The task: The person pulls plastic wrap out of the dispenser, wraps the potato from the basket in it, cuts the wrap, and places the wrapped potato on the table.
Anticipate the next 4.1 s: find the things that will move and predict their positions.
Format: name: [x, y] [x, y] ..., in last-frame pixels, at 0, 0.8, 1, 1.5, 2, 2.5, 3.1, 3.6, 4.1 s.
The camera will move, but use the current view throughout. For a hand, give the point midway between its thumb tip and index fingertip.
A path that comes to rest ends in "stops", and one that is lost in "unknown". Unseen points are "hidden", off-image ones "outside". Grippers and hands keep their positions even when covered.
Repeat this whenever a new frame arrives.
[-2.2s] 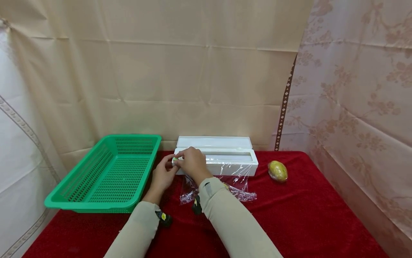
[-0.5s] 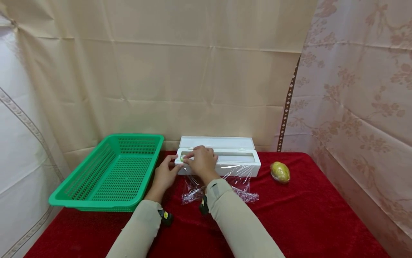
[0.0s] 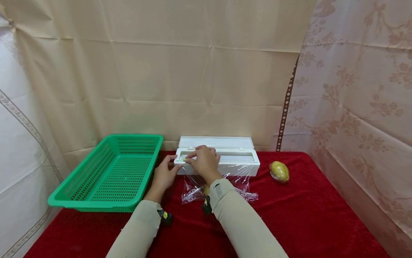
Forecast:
small green cutter slider: [185, 160] [194, 160] [197, 160] [203, 160] [210, 160] [215, 161] [218, 161] [234, 160] [239, 161]
right hand: [187, 159] [195, 159] [199, 159] [204, 160] [212, 159] [216, 160] [219, 160] [234, 160] [241, 160]

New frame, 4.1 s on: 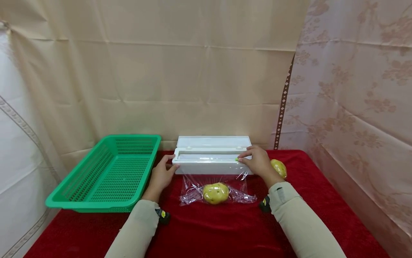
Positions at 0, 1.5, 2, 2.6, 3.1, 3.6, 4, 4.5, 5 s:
clear plastic wrap sheet: [216, 184] [217, 184] [217, 184] [217, 189] [217, 192] stops
small green cutter slider: [238, 159] [253, 160] stops
left hand: [177, 160] [178, 160] [179, 162] [179, 171] [176, 187] [177, 200] [180, 199] [191, 193] [212, 206]
right hand: [239, 159] [248, 159] [247, 163] [255, 171] [257, 190] [254, 203] [252, 201] [238, 183] [221, 189]

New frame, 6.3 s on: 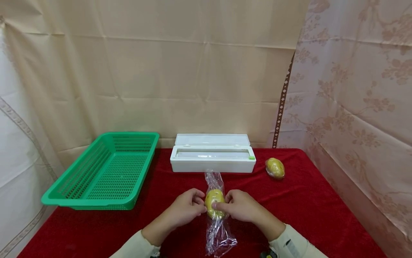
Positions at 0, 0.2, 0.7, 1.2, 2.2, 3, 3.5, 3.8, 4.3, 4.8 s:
left hand: [207, 203] [206, 204] [210, 216] [209, 210] [212, 210] [212, 206] [211, 202] [213, 203] stops

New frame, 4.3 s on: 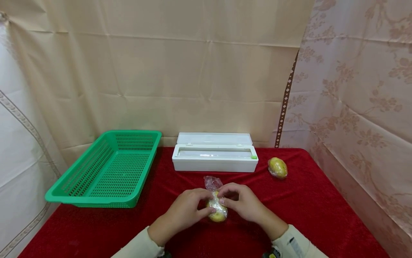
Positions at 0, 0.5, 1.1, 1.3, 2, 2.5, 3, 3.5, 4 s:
yellow potato: [218, 208] [217, 207] [217, 207] [215, 207] [214, 204] [215, 201] [214, 200] [215, 201] [215, 205]
left hand: [216, 204] [216, 203] [216, 205] [215, 203] [210, 206] [205, 202] [211, 203] [213, 205] [215, 202]
right hand: [220, 199] [220, 204] [220, 208] [220, 205] [225, 200] [226, 206] [218, 211] [216, 208] [217, 198]

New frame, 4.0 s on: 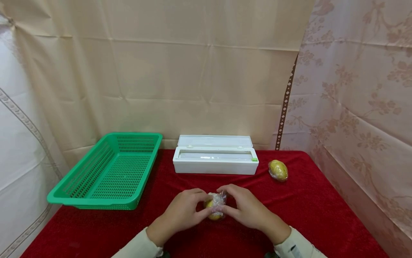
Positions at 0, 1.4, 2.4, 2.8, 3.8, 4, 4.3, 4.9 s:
left hand: [215, 204] [213, 207] [213, 216] [213, 210] [213, 194] [212, 196] [214, 200] [214, 206]
right hand: [217, 200] [220, 203] [216, 212] [218, 210] [224, 194] [222, 196] [221, 199] [220, 206]

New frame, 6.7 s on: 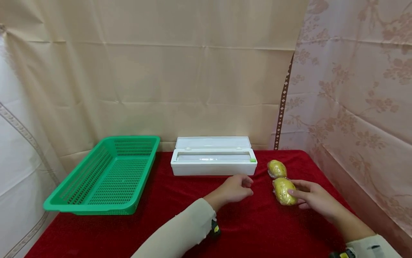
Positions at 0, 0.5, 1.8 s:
yellow potato: [285, 191] [302, 174] [294, 170]
clear plastic wrap sheet: [285, 191] [302, 174] [294, 170]
left hand: [253, 189] [275, 180] [278, 180]
right hand: [290, 186] [307, 170] [301, 166]

